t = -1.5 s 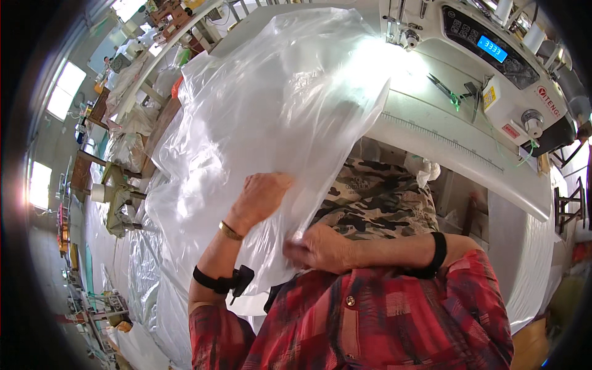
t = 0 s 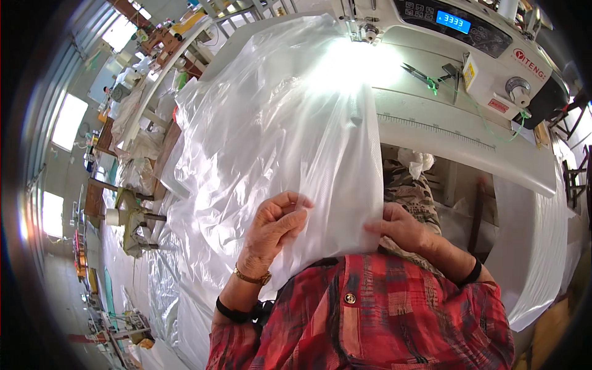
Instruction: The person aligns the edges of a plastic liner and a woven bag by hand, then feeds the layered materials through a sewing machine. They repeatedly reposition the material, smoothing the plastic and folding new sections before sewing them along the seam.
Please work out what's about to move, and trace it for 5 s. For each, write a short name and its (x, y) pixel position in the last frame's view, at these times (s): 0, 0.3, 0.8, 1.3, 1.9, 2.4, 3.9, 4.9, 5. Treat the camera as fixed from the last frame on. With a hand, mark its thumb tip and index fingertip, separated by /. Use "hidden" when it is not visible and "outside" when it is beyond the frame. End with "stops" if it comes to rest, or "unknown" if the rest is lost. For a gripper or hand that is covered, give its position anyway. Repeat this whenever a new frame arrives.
large translucent white plastic liner bag: (282, 153) (279, 157) (271, 161) (257, 153) (260, 144) (260, 142) (246, 127) (266, 121) (266, 119)
left hand: (303, 212)/(304, 204) (323, 220)/(328, 217) (325, 230)/(325, 229) (305, 234)/(302, 231) (328, 247)/(330, 239) (319, 249)/(324, 225) (350, 98)/(350, 99) (282, 101)/(277, 81) (282, 101)/(275, 81)
right hand: (362, 232)/(351, 230) (349, 234)/(347, 223) (333, 274)/(330, 267) (332, 194)/(330, 192) (367, 128)/(363, 123) (351, 97)/(351, 95) (363, 93)/(362, 80) (327, 160)/(327, 140) (321, 168)/(314, 151)

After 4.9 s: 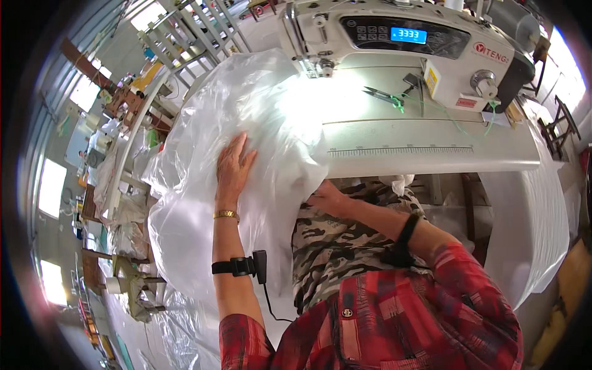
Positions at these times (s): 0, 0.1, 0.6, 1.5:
large translucent white plastic liner bag: (242, 176) (242, 174) (245, 187) (228, 203)
left hand: (254, 152)/(244, 133) (254, 152)/(243, 133) (253, 154)/(247, 139) (297, 228)/(290, 227)
right hand: (311, 200)/(306, 181) (306, 210)/(296, 195) (343, 266)/(335, 266) (358, 248)/(349, 245)

